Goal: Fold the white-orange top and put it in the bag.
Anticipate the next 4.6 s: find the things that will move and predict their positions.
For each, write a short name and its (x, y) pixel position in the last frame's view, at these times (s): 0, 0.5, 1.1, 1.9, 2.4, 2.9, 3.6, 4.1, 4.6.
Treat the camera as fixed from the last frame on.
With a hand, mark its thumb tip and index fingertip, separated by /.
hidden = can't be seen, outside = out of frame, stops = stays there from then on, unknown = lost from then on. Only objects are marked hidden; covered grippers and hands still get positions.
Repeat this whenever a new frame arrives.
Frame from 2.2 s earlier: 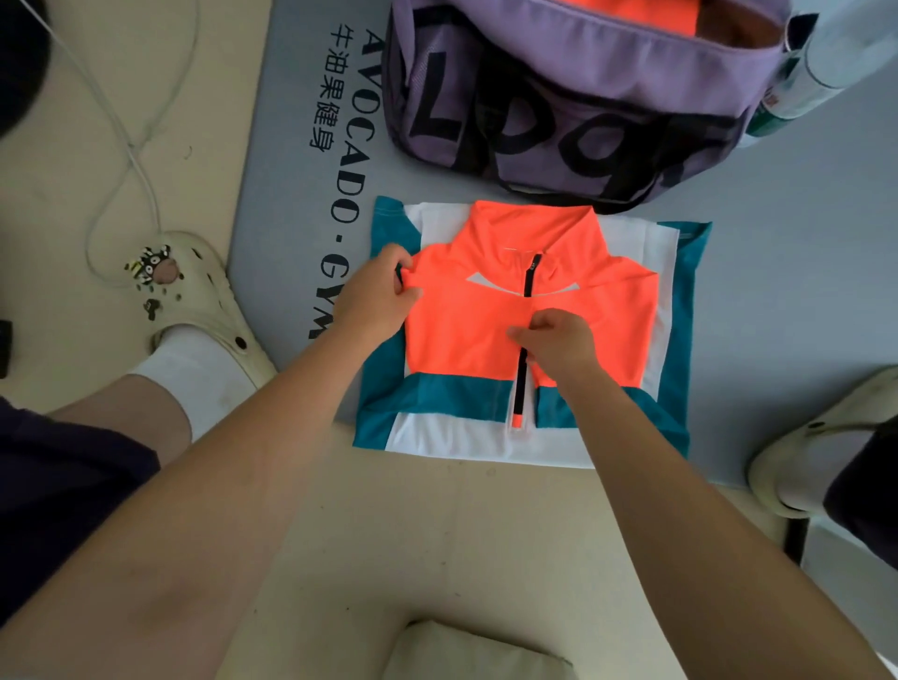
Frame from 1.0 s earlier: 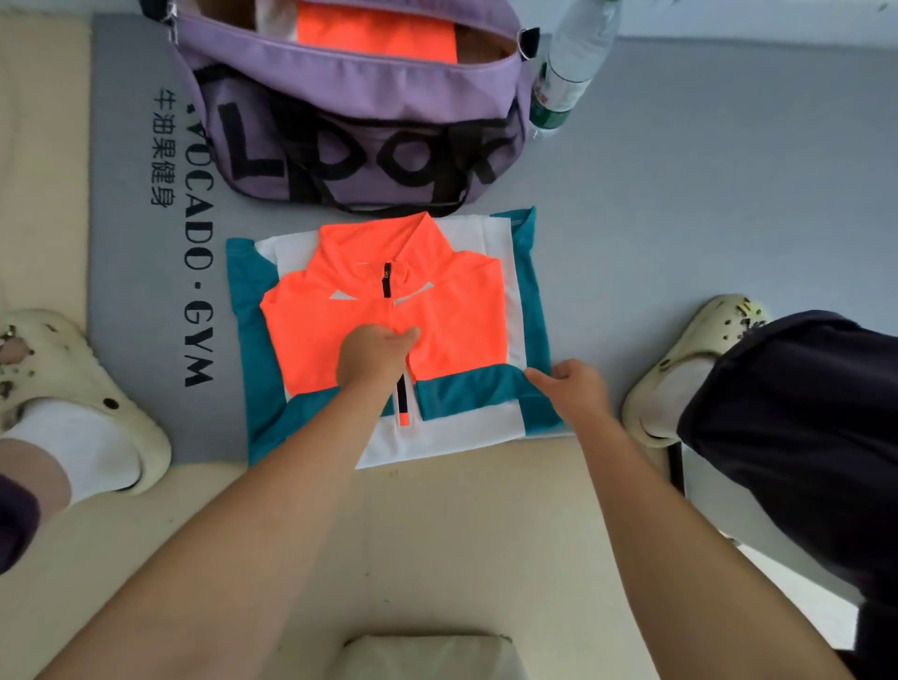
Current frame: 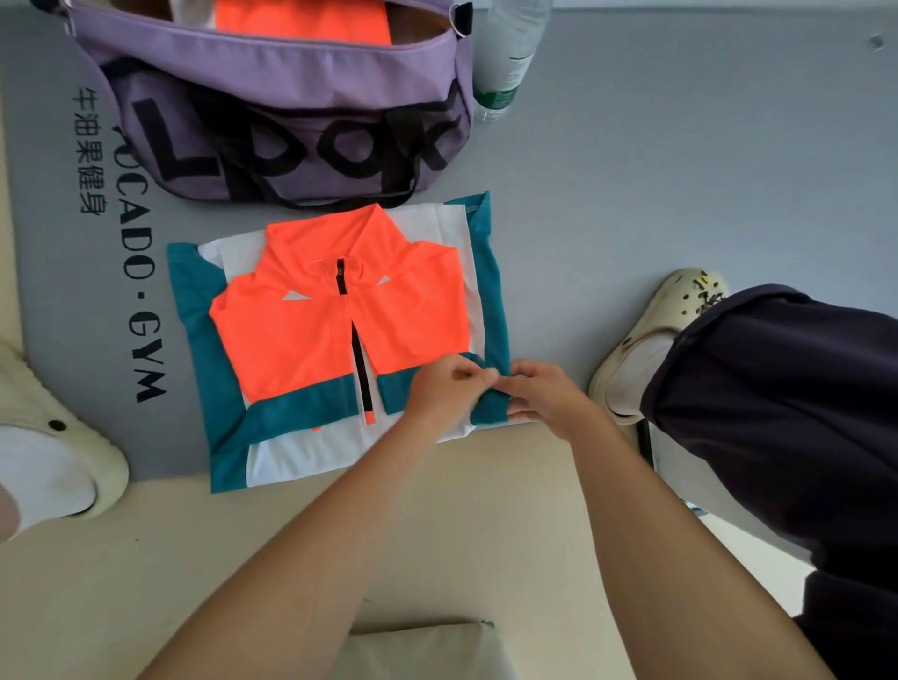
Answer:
white, orange and teal top: (344, 341) (335, 341) (297, 344) (265, 361) (303, 359) (326, 331) (322, 344) (328, 345) (334, 344)
left hand: (496, 372)/(484, 382) (452, 370)/(451, 370) (370, 355)/(363, 362) (216, 403)/(206, 428) (235, 321)/(221, 330) (169, 259)/(173, 268) (266, 443)/(236, 475) (293, 353)/(275, 370) (312, 347)/(284, 355)
right hand: (491, 384)/(492, 385) (467, 281)/(475, 301) (342, 260)/(364, 256) (297, 317)/(332, 308) (348, 299)/(377, 317) (364, 257)/(384, 251) (393, 427)/(423, 435) (388, 324)/(408, 323) (389, 331)/(410, 332)

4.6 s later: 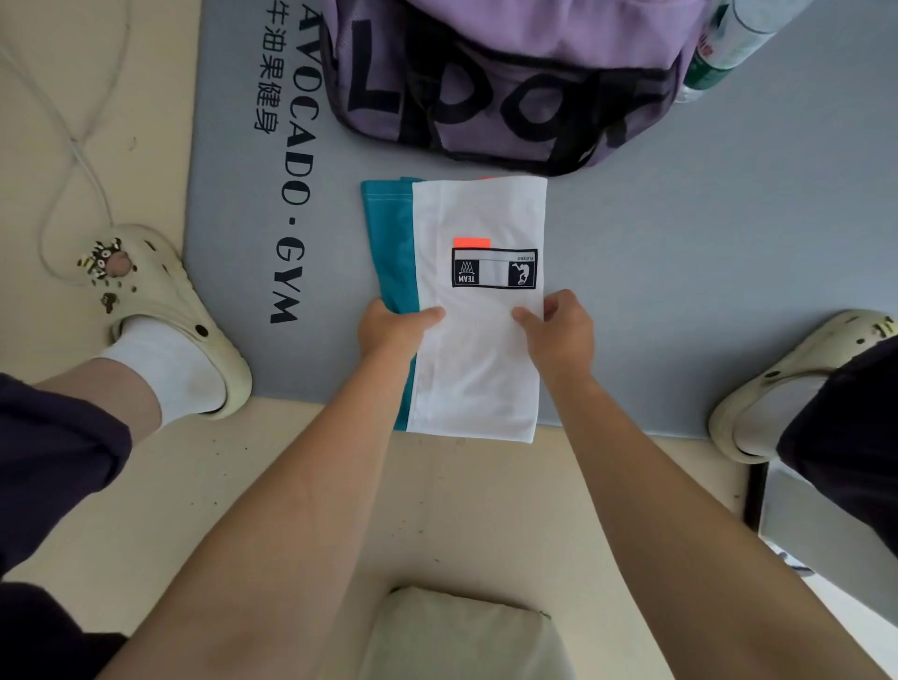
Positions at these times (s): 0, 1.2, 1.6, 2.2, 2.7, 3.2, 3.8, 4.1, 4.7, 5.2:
white, orange and teal top: (463, 308) (469, 297) (465, 289) (462, 286) (464, 282) (472, 254) (496, 246) (494, 283) stops
left hand: (443, 307)/(411, 309) (430, 297)/(428, 287) (415, 283)/(381, 228) (425, 298)/(424, 236) (418, 282)/(415, 264) (418, 211)/(408, 219) (416, 223)/(423, 212) (422, 236)/(420, 230) (438, 326)/(435, 352) (461, 337)/(452, 335)
right hand: (520, 308)/(541, 313) (550, 290)/(545, 279) (551, 284)/(553, 281) (537, 305)/(527, 251) (536, 285)/(534, 261) (538, 193)/(541, 198) (569, 203)/(567, 205) (572, 222)/(570, 228) (556, 323)/(580, 347) (534, 348)/(534, 353)

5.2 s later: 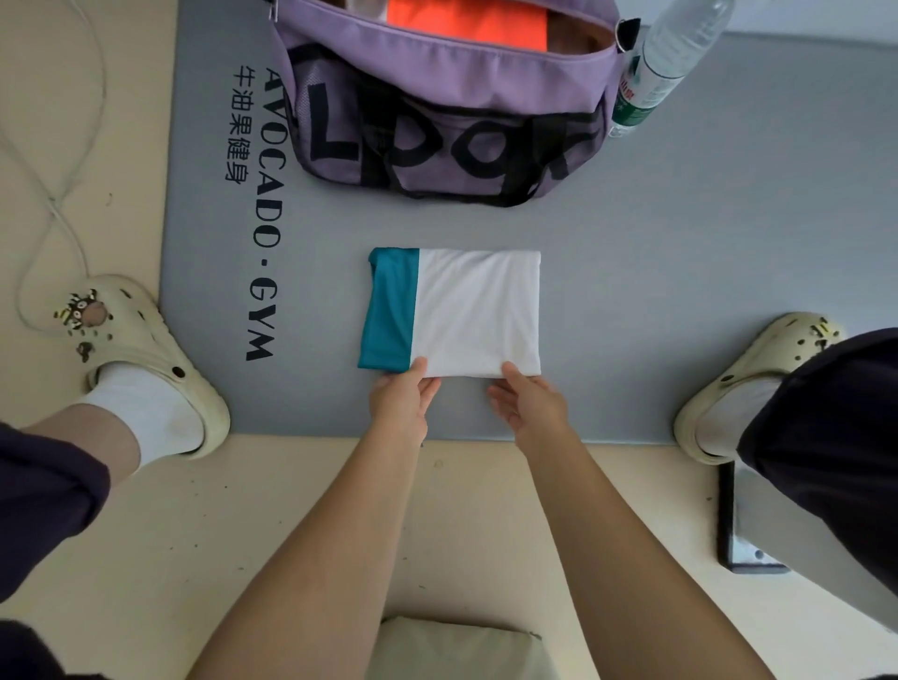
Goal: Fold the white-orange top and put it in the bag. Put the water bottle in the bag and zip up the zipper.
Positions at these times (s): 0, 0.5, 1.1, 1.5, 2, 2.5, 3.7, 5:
white, orange and teal top: (453, 311) (455, 312) (455, 315) (458, 318) (454, 319) (451, 327) outside (442, 252)
purple duffel bag: (446, 93) (446, 93) (446, 93) (446, 93) (446, 93) (446, 93) (446, 93) (451, 28)
left hand: (431, 362)/(423, 360) (455, 350)/(464, 369) (425, 382)/(426, 392) (384, 264)/(370, 296) (354, 271)/(342, 263) (410, 319)/(372, 326) outside outside
right hand: (501, 368)/(502, 373) (498, 353)/(495, 346) (520, 355)/(534, 363) (506, 287)/(538, 288) (507, 287)/(533, 289) (491, 322)/(521, 338) outside outside

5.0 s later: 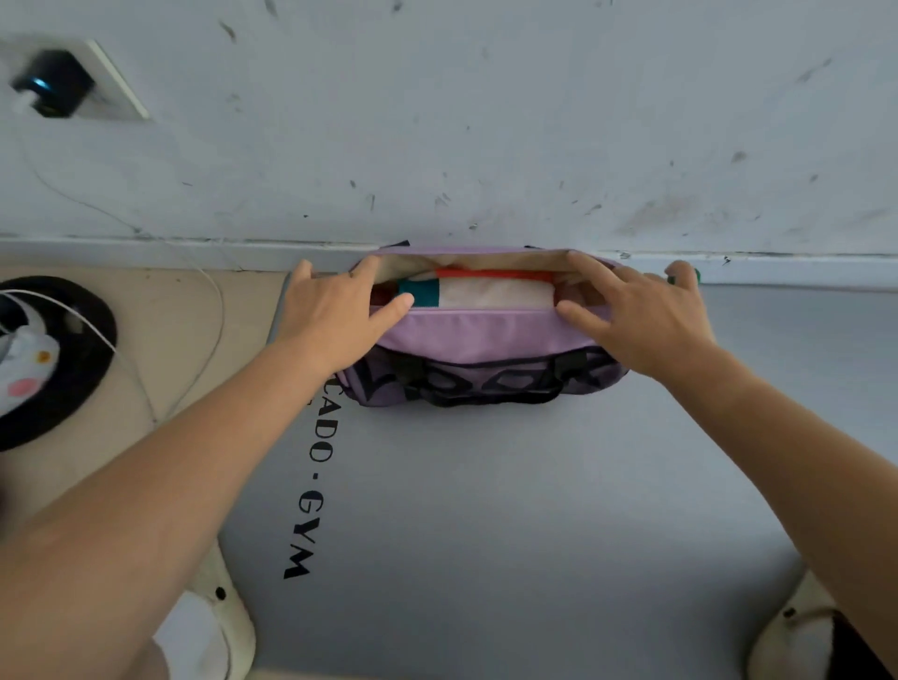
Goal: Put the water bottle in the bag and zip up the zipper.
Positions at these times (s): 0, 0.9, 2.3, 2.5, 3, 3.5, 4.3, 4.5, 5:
purple duffel bag: (480, 329) (496, 523) (495, 532) (484, 536) (489, 551) (488, 531) (491, 536) (488, 534) (483, 534)
water bottle with green cap: (648, 314) (648, 314) (703, 556) (616, 510) (539, 481) (551, 493) (520, 523) (513, 530) (514, 575)
left hand: (408, 290)/(372, 265) (567, 365)/(546, 388) (483, 549)/(448, 499) (460, 538)/(449, 556) (449, 563)/(435, 560) (449, 591)/(465, 618) (479, 541)/(473, 560) (475, 541)/(475, 561) (468, 545)/(473, 557)
right hand: (565, 300)/(574, 254) (671, 340)/(714, 323) (675, 615)/(666, 563) (596, 565)/(585, 523) (517, 507)/(527, 489) (532, 532)/(537, 504) (495, 600)/(522, 532) (482, 620)/(519, 542) (518, 593)/(540, 560)

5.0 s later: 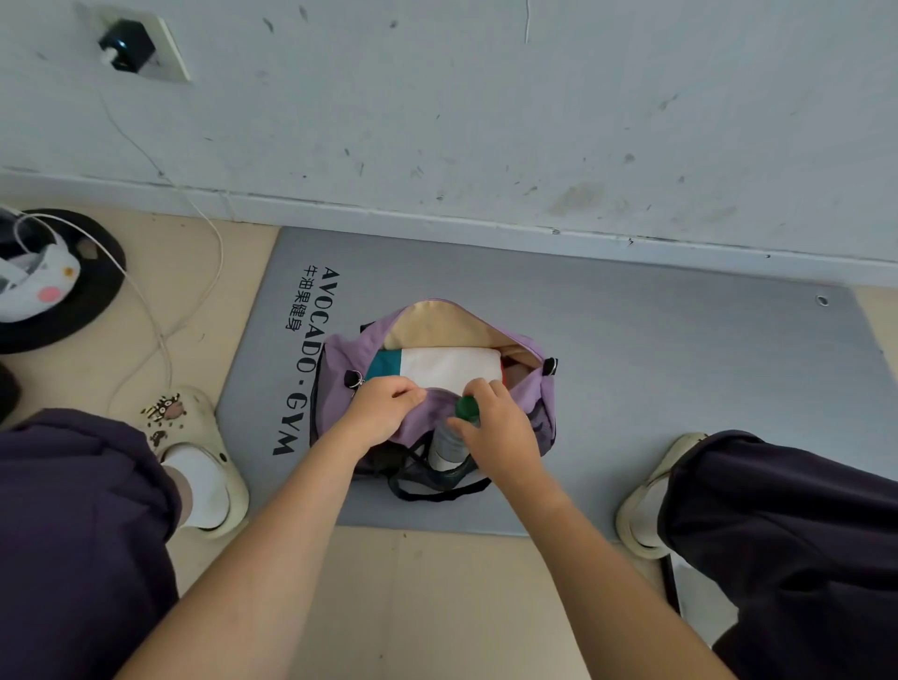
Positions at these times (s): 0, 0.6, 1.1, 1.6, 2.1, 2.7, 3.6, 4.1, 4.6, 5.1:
purple duffel bag: (432, 397) (431, 399) (428, 398) (413, 398) (400, 402) (403, 405) (402, 405) (422, 402) (429, 404) (436, 375)
left hand: (420, 388)/(424, 400) (397, 373)/(387, 374) (354, 383)/(352, 389) (345, 380)/(334, 363) (316, 369)/(319, 375) (324, 382)/(319, 384) (309, 380)/(300, 379) (378, 341)/(359, 334) (451, 377)/(431, 381) (445, 331)/(428, 343)
right hand: (452, 416)/(468, 397) (457, 431)/(467, 407) (372, 385)/(393, 376) (351, 368)/(340, 375) (322, 388)/(316, 367) (324, 390)/(323, 379) (341, 370)/(346, 368) (466, 365)/(471, 372) (538, 365)/(541, 373) (584, 332)/(583, 336)

